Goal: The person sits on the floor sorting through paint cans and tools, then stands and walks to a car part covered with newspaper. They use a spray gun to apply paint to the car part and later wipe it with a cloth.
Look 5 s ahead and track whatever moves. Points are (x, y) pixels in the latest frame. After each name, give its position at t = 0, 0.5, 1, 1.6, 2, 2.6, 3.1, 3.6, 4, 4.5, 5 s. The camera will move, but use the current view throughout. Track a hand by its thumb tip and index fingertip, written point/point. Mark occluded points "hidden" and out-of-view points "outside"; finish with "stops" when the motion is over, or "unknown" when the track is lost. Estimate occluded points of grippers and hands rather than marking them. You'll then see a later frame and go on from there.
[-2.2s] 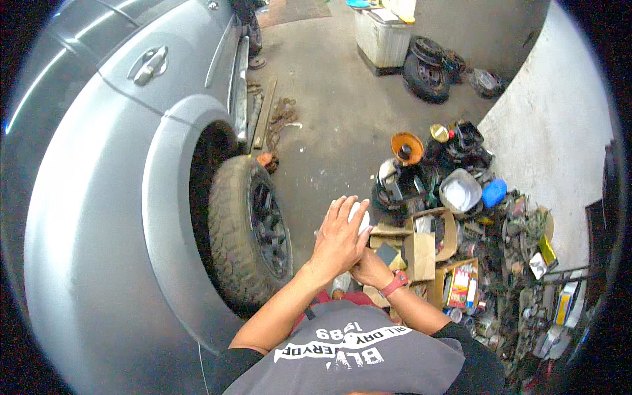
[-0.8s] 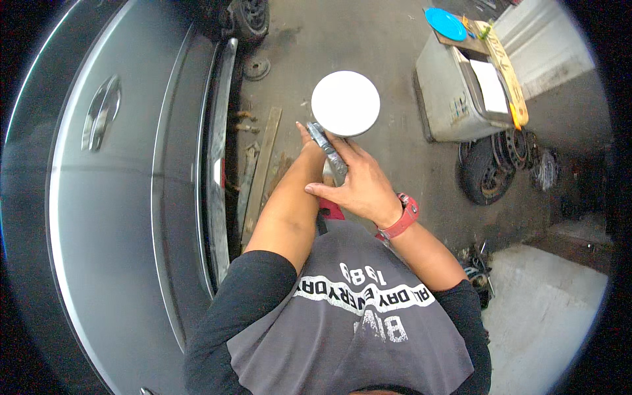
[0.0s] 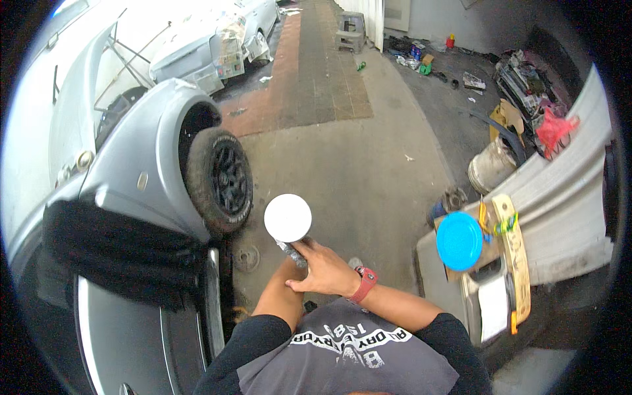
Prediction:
metal spray gun with white-lidded cup: (289, 235) (300, 103) (351, 65) (344, 38) (341, 35) (339, 20) (334, 9) (335, 10) (337, 0) outside outside
left hand: (323, 244)/(316, 235) (318, 160)/(314, 158) (314, 103)/(314, 103) (286, 47)/(283, 48) (285, 42)/(282, 45) (287, 36)/(286, 40) (290, 29)/(288, 33) (296, 10)/(295, 13) (296, 13)/(294, 16) (299, 1)/(297, 3) (302, 3)/(300, 5)
right hand: (290, 284)/(290, 234) (303, 125)/(303, 108) (345, 71)/(347, 68) (338, 42)/(342, 41) (335, 38)/(338, 38) (333, 21)/(336, 22) (329, 11)/(332, 10) (330, 11)/(334, 11) (333, 2)/(336, 1) outside outside

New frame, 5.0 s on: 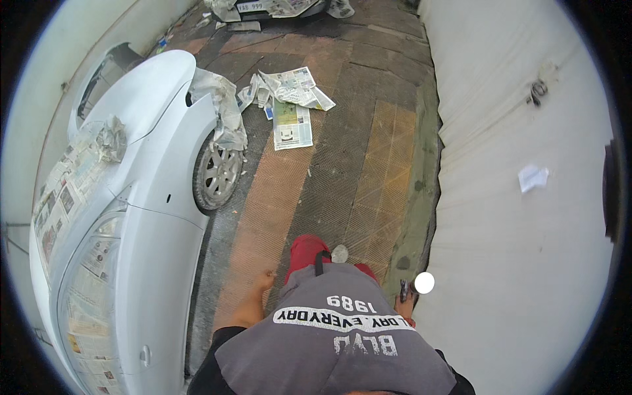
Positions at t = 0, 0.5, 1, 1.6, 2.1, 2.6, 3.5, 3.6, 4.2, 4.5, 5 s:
metal spray gun with white-lidded cup: (414, 286) (435, 161) (398, 60) (303, 10) (259, 28) (254, 42) (210, 22) (205, 21) (150, 29) (136, 27) (124, 21)
red air hose: hidden (237, 26) (237, 26) (237, 26) (237, 26) (237, 26) (211, 17) (208, 10) outside outside (172, 0)
left hand: (276, 275)/(271, 272) (291, 184)/(286, 188) (339, 45)/(336, 50) (306, 6)/(307, 13) (260, 24)/(257, 31) (253, 40)/(253, 47) (210, 21)/(211, 22) (207, 20)/(208, 21) (150, 28)/(153, 29) (134, 27)/(138, 28) (122, 21)/(125, 22)
right hand: (397, 296)/(409, 285) (427, 171)/(435, 164) (392, 68)/(394, 62) (310, 10)/(302, 9) (270, 18)/(260, 20) (270, 51)/(266, 54) (220, 5)/(220, 5) (216, 1)/(216, 1) outside outside (151, 10)/(152, 11)

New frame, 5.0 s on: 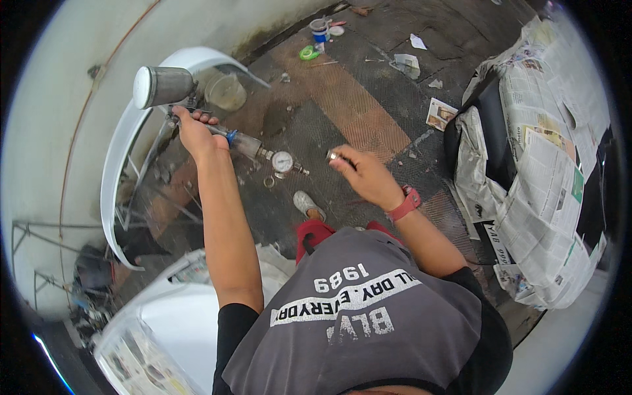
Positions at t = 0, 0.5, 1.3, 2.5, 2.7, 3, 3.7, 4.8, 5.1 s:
metal spray gun with white-lidded cup: (186, 107) (208, 13) outside outside outside outside outside (385, 20) (377, 15)
red air hose: (434, 222) (358, 141) (406, 160) (384, 64) (376, 69) (375, 84) (384, 83) (315, 76) (354, 84)
left hand: (172, 109)/(191, 111) (201, 9)/(214, 15) outside outside outside outside outside (345, 47)/(340, 47) (343, 41)/(338, 40)
right hand: (332, 162)/(333, 156) (275, 67)/(284, 69) outside/(310, 9) outside outside outside outside (375, 5)/(387, 22) outside/(378, 17)

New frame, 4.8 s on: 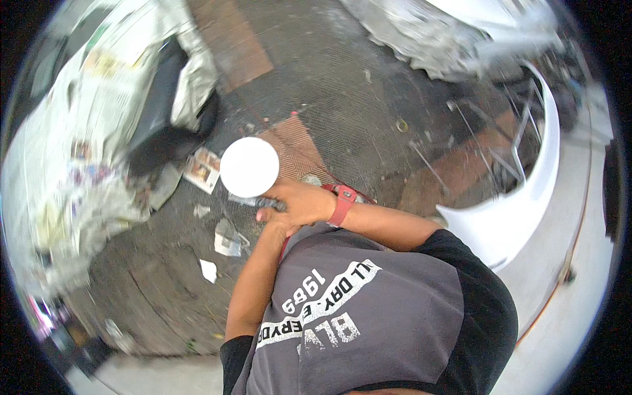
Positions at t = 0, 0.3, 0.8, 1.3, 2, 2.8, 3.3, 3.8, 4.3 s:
metal spray gun with white-lidded cup: (251, 190) (260, 205) (257, 259) (259, 268) (254, 242) (191, 263) (194, 251) (186, 249) (180, 261)
red air hose: (354, 193) (321, 184) (299, 246) (224, 218) (209, 205) (247, 189) (239, 191) (211, 204) (193, 207)
left hand: (316, 195)/(322, 202) (315, 212)/(320, 220) (304, 254)/(308, 260) (307, 266)/(313, 271) (288, 263)/(291, 259) (247, 261)/(249, 255) (248, 250)/(250, 243) (244, 241)/(244, 233) (237, 246)/(235, 236)
right hand: (258, 219)/(249, 194) (262, 239)/(258, 210) (253, 289)/(255, 261) (254, 294)/(249, 260) (253, 266)/(253, 244) (195, 277)/(198, 267) (199, 264)/(207, 257) (189, 257)/(202, 257) (183, 267)/(197, 266)

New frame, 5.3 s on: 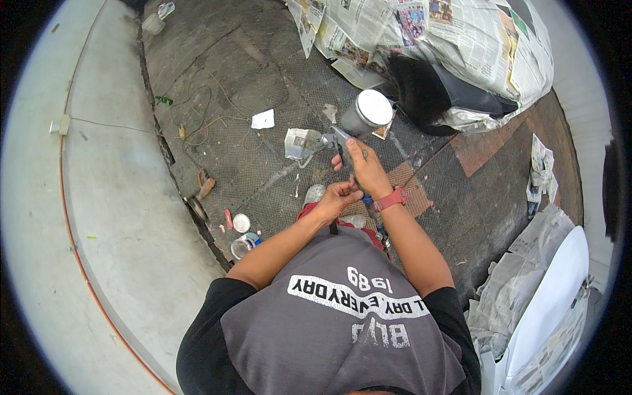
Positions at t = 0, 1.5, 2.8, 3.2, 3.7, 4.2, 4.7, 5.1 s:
metal spray gun with white-lidded cup: (348, 130) (351, 135) (407, 165) (405, 155) (411, 151) (403, 147) (402, 141) (396, 132)
red air hose: (420, 168) (427, 175) (406, 192) (404, 191) (400, 195) (367, 188) (362, 187) (361, 180)
left hand: (360, 194)/(364, 186) (360, 198)/(364, 194) (371, 182)/(370, 179) (382, 167)/(385, 167) (385, 163)/(388, 163) (374, 157)/(379, 156) (368, 149)/(370, 143) (371, 148)/(370, 143)
right hand: (350, 139)/(338, 146) (350, 143)/(340, 154) (399, 165)/(402, 162) (398, 154)/(404, 151) (405, 151)/(409, 147) (398, 147)/(401, 144) (396, 138)/(400, 137) (394, 133)/(387, 132)

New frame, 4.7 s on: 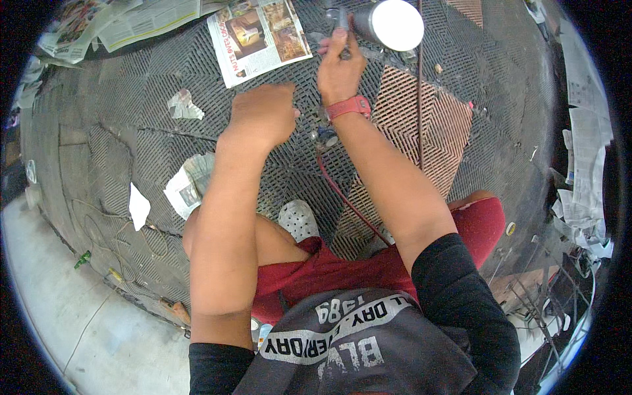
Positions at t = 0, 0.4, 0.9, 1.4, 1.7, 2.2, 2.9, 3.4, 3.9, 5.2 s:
metal spray gun with white-lidded cup: (355, 26) (325, 12) (427, 48) (325, 13) outside (456, 56) (395, 25) outside (467, 21) outside
red air hose: (354, 207) (340, 211) (339, 225) (309, 228) (311, 233) (322, 234) (320, 248) (315, 248) (310, 241) (277, 278)
left hand: (295, 113)/(288, 92) (298, 103)/(288, 92) (366, 99)/(372, 88) (293, 102)/(300, 91) (277, 100)/(284, 90) (332, 87)/(333, 76) (330, 105)/(336, 97) (279, 134)/(277, 119) (386, 99)/(398, 107) (304, 84)/(315, 88)
right hand: (337, 29)/(342, 22) (320, 16)/(301, 33) (430, 42)/(400, 40) (318, 15)/(298, 34) (325, 3)/(297, 24) (458, 52)/(424, 47) (384, 17)/(353, 27) outside/(306, 11) (465, 18)/(422, 24) outside

